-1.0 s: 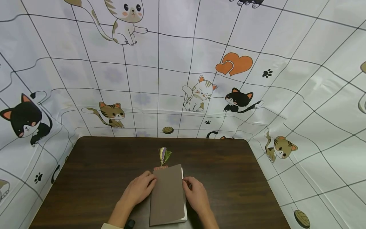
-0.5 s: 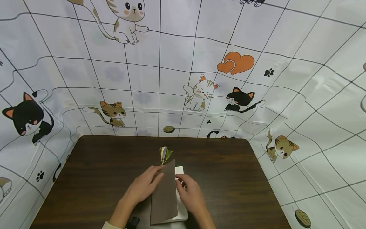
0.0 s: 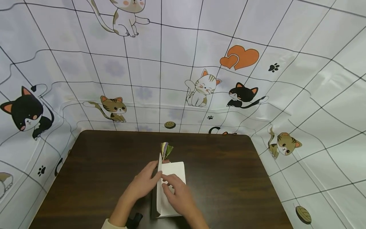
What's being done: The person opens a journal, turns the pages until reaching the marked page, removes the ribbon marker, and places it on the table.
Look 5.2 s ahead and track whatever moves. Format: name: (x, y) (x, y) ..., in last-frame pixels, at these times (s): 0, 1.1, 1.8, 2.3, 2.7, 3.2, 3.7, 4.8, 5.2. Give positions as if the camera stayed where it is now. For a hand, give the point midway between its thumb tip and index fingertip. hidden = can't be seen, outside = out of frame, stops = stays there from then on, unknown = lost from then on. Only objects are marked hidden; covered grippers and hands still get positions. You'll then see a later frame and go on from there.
brown-covered journal: (168, 187) (156, 189) stops
left hand: (159, 164) (133, 178) (136, 177) stops
right hand: (160, 180) (177, 172) (164, 188) (163, 200) (165, 204) (169, 202) (166, 183) (151, 189) (156, 199)

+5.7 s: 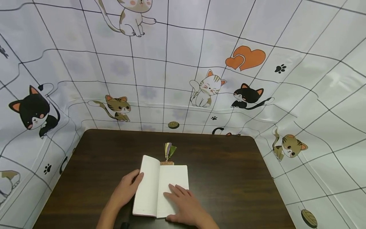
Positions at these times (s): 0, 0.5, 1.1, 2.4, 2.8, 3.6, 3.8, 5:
right hand: (163, 203) (170, 211) (176, 195) (145, 200) (151, 194) (164, 202) (164, 204) (173, 204)

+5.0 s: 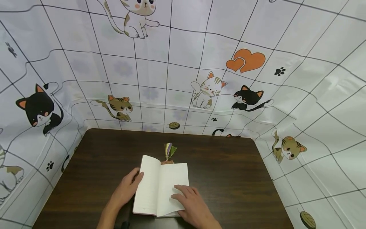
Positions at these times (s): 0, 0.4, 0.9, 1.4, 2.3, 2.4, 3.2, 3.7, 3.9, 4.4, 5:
right hand: (173, 203) (170, 196) (162, 190) (149, 203) (160, 205) (162, 207) (168, 206) (173, 206) (177, 193) (161, 188) (151, 194)

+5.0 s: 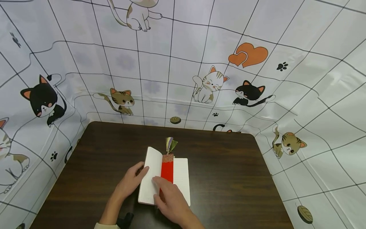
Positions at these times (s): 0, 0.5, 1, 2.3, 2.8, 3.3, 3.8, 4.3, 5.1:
red and gold bookmark with purple tassel: (167, 175) (167, 178) (167, 178) (190, 162) (196, 166) stops
right hand: (152, 186) (167, 180) (169, 180) (194, 165) (200, 167) (202, 169) (202, 169) (191, 170) (165, 186)

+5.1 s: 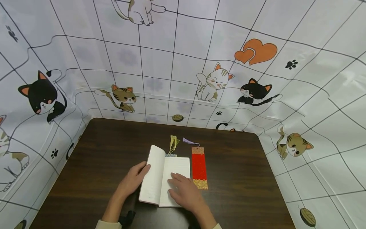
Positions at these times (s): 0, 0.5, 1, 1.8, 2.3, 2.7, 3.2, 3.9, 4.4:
right hand: (166, 185) (168, 191) (167, 194) (172, 202) (178, 179) (159, 182) (155, 185) (163, 194) (164, 196)

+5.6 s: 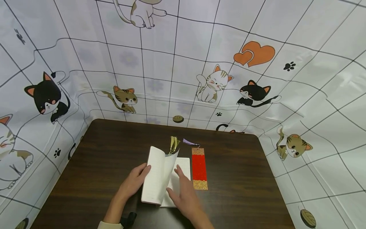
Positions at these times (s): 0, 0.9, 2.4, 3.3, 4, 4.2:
right hand: (170, 177) (163, 186) (172, 203) (166, 180) (162, 183) (163, 188)

